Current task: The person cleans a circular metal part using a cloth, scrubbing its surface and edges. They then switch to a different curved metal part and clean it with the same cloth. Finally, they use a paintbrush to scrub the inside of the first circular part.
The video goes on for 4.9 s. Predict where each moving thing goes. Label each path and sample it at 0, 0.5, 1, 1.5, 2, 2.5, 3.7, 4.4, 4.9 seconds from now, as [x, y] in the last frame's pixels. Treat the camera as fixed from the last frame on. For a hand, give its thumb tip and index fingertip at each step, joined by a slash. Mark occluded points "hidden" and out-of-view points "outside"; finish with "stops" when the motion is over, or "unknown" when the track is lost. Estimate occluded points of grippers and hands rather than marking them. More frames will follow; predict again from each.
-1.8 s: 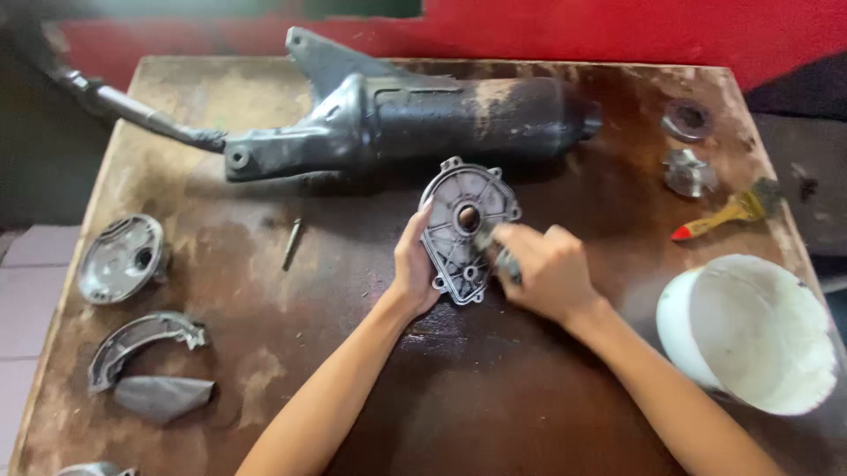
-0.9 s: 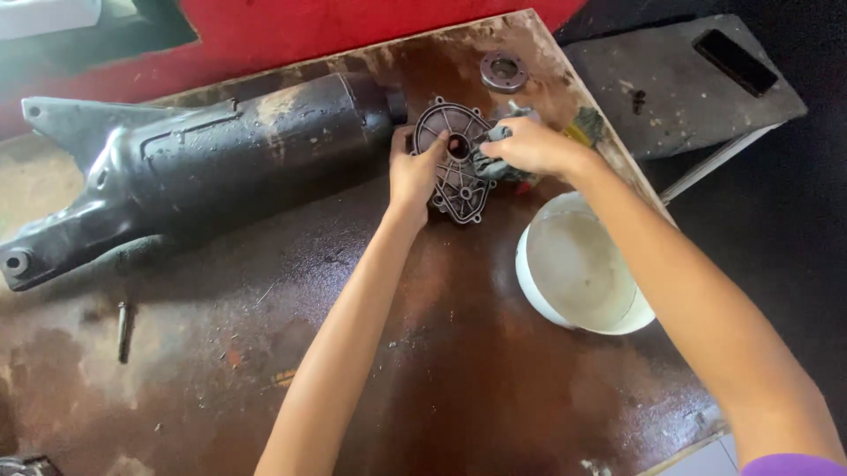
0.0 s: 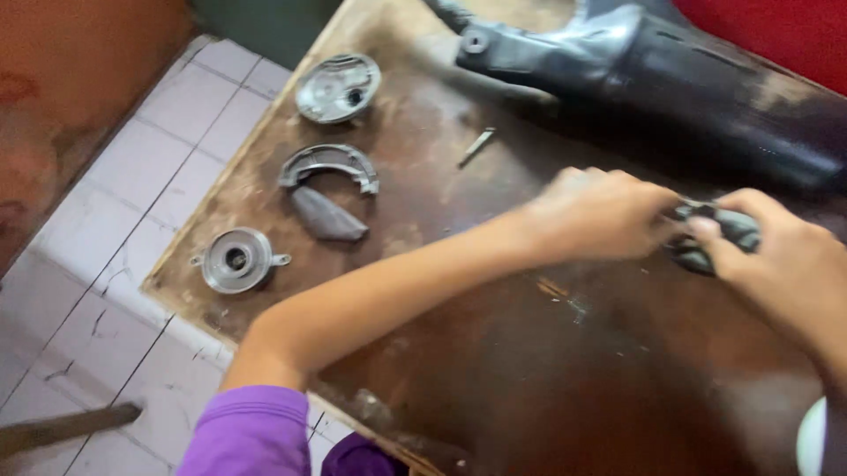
round metal plate with off-center hole: [337, 89] [355, 83] [386, 71] [613, 173] [650, 210] [663, 209] [648, 218] stops
crumpled grey cleaning cloth: [715, 238] [412, 100] [433, 102] [666, 203] [644, 223] [659, 211] [689, 204] [654, 223] [655, 223]
left hand: [679, 231]/[675, 213] [368, 86]/[323, 43] [391, 65]/[381, 52] [606, 116]/[650, 96] [666, 167]/[695, 140] [671, 177]/[695, 150] [657, 176]/[692, 155] [663, 170]/[707, 161] [662, 168]/[701, 178]
right hand: [696, 224]/[717, 213] [401, 75]/[408, 84] [426, 77]/[432, 85] [657, 201]/[672, 193] [605, 250]/[652, 205] [662, 223]/[676, 197] [661, 219]/[667, 205] [636, 236]/[654, 218] [644, 231]/[662, 216]

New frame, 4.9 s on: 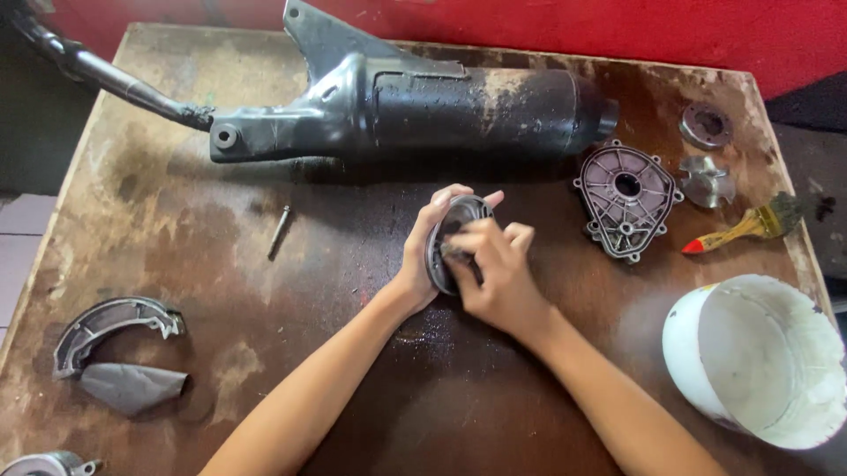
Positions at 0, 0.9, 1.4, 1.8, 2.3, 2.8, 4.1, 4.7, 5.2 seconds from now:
round metal plate with off-center hole: [458, 243] [448, 217] [445, 222] [441, 214] [444, 216] [445, 224] stops
crumpled grey cleaning cloth: [455, 247] [478, 206] [452, 245] [479, 216] [488, 211] [463, 238] [450, 265] [485, 217] [466, 230]
left hand: [438, 195]/[477, 187] [424, 189]/[465, 160] [412, 192]/[456, 160] [404, 190]/[453, 161] [406, 199]/[451, 160] [408, 205]/[450, 164] [410, 202]/[451, 163] [412, 207]/[450, 160] [416, 208]/[455, 166]
right hand: [452, 257]/[455, 240] [472, 227]/[473, 191] [455, 258]/[462, 239] [486, 217]/[496, 203] [479, 220]/[479, 211] [460, 263]/[461, 249] [451, 267]/[453, 251] [470, 241]/[473, 227] [454, 258]/[456, 239]

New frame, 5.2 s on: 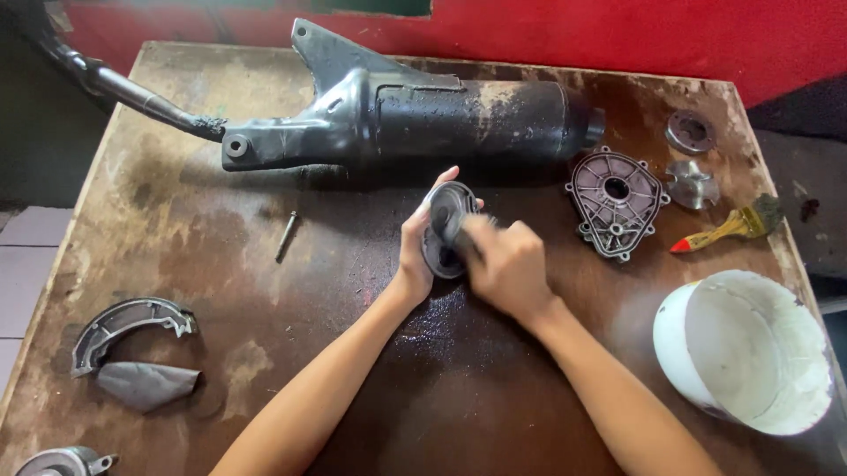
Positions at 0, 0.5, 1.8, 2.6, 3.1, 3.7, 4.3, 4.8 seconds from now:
crumpled grey cleaning cloth: [466, 233] [457, 254] [465, 240] [486, 205] [476, 222] [489, 205] [484, 215] [485, 212]
right hand: [455, 259]/[456, 241] [450, 273]/[446, 253] [475, 231]/[473, 216] [477, 223]/[476, 208] [464, 247]/[464, 226] [482, 222]/[481, 205] [488, 215]/[491, 197] [478, 236]/[474, 216]

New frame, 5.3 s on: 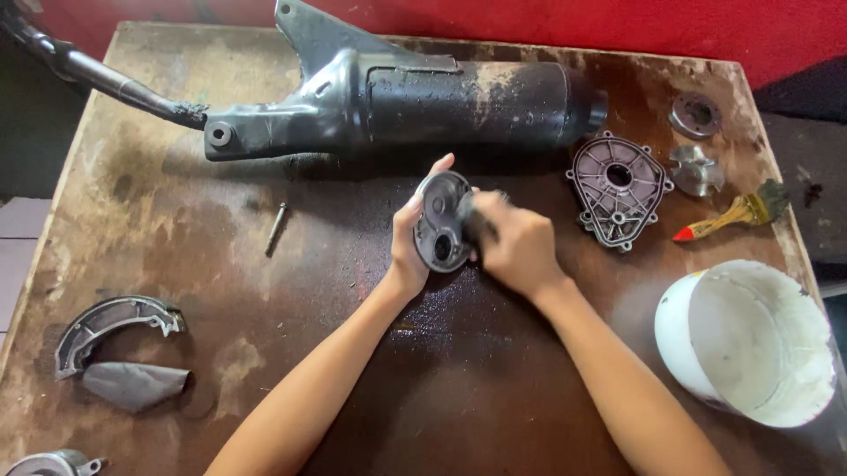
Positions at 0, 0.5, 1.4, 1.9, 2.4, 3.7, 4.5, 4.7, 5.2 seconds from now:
round metal plate with off-center hole: [445, 221] [447, 226] [455, 230] [457, 237] [453, 233] [441, 219] stops
crumpled grey cleaning cloth: [474, 217] [460, 249] [480, 219] [457, 260] [453, 254] [476, 221] [460, 244] [472, 227] [472, 213]
left hand: [413, 201]/[450, 162] [416, 200]/[457, 164] [425, 201]/[463, 167] [430, 212]/[469, 176] [431, 205]/[465, 170] [405, 201]/[441, 159] stops
right hand: [468, 238]/[465, 219] [456, 264]/[451, 243] [468, 239]/[466, 227] [450, 269]/[448, 251] [458, 250]/[458, 230] [481, 223]/[479, 206] [466, 236]/[471, 225] [474, 227]/[475, 214] [474, 222]/[487, 188]

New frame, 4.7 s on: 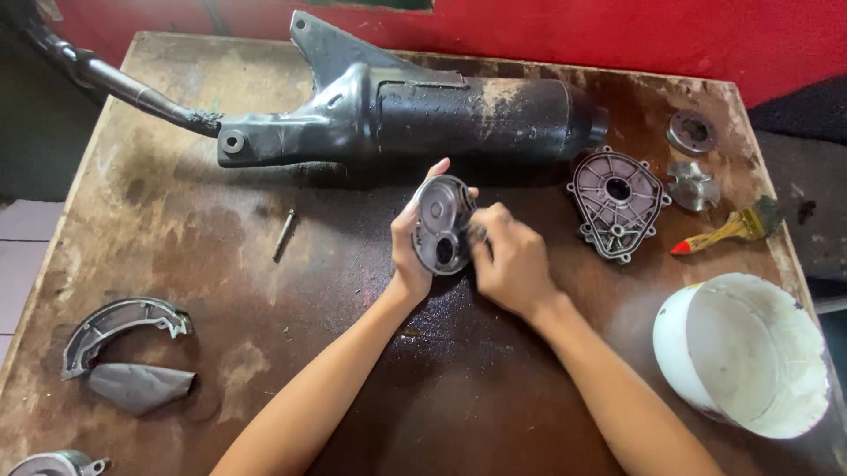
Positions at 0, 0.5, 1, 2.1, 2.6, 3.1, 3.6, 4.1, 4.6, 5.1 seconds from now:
round metal plate with off-center hole: [443, 225] [442, 225] [446, 225] [454, 232] [461, 239] [457, 239] [446, 232] stops
crumpled grey cleaning cloth: [476, 233] [477, 219] [473, 222] [486, 226] [466, 251] [464, 254] [466, 251] [472, 252] [493, 217] [475, 241]
left hand: [411, 208]/[446, 165] [412, 210]/[442, 164] [411, 211]/[447, 165] [424, 208]/[457, 169] [442, 217]/[472, 177] [441, 215]/[469, 177] [411, 207]/[449, 161] [414, 212]/[451, 164] [425, 213]/[455, 169] [427, 215]/[457, 169]
right hand: [478, 233]/[479, 220] [478, 228]/[491, 195] [479, 229]/[483, 211] [480, 237]/[479, 216] [451, 267]/[457, 249] [461, 257]/[466, 243] [466, 252]/[471, 239] [477, 242]/[480, 232] [484, 230]/[487, 217] [466, 264]/[472, 248]

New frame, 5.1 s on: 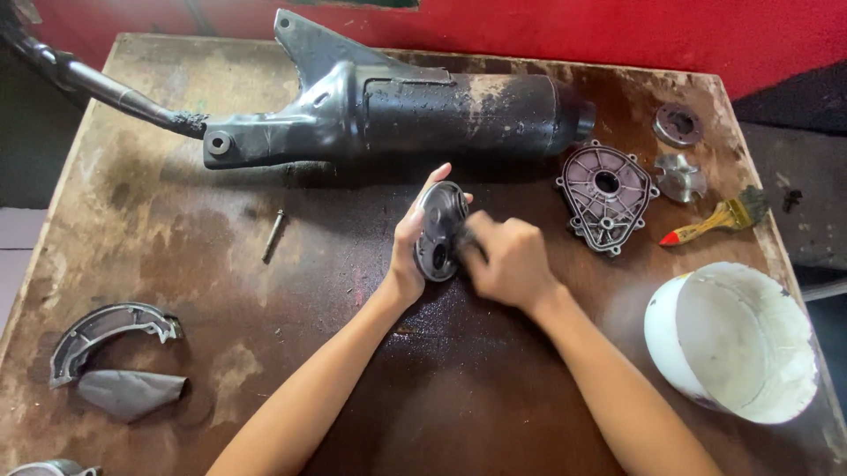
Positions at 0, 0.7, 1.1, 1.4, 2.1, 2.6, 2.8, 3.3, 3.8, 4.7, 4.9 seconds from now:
round metal plate with off-center hole: [441, 231] [436, 230] [436, 228] [440, 228] [423, 226] [423, 226] [429, 231] [422, 225] [427, 228] [431, 219] [437, 227]
crumpled grey cleaning cloth: [464, 239] [467, 246] [472, 229] [472, 230] [465, 244] [455, 232] [450, 250] [448, 233] [443, 254] [467, 215] [448, 251]
left hand: [416, 215]/[445, 169] [404, 212]/[440, 167] [398, 210]/[440, 167] [410, 213]/[439, 165] [386, 213]/[422, 163] [384, 212]/[417, 160] [395, 212]/[430, 164] [383, 209]/[418, 158] [393, 211]/[422, 159] [396, 209]/[419, 159] [398, 208]/[436, 161]
right hand: [456, 263]/[462, 246] [468, 243]/[473, 221] [466, 252]/[462, 227] [468, 234]/[477, 212] [458, 262]/[456, 228] [448, 257]/[443, 242] [449, 253]/[455, 234] [448, 239]/[456, 219] [446, 253]/[459, 233] [457, 234]/[461, 217] [440, 265]/[444, 241]

